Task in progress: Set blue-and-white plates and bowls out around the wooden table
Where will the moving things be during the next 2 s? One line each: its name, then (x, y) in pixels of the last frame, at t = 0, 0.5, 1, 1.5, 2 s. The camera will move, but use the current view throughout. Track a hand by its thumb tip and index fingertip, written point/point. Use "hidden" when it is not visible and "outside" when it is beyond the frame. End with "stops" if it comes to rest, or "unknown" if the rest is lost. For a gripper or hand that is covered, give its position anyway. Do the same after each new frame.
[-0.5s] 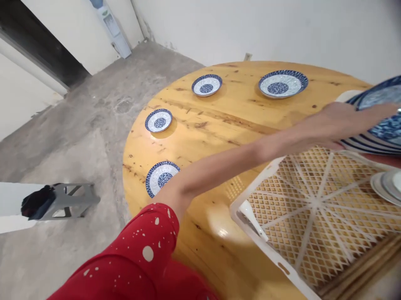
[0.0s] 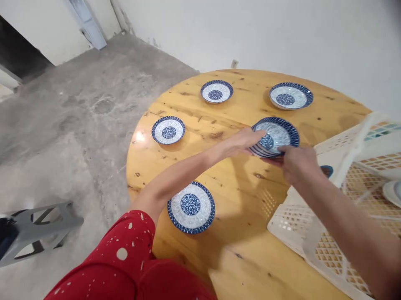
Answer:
stack of blue-and-white bowls: (274, 137) (243, 137) (244, 134) (240, 134) (240, 134)
left hand: (267, 132)/(268, 138) (237, 134)/(238, 137) (238, 131)/(239, 134) (225, 130)/(224, 136) (157, 169)/(162, 169)
right hand: (281, 146)/(287, 145) (245, 146)/(248, 143) (247, 143)/(248, 141) (248, 156)/(246, 159) (224, 258)/(226, 252)

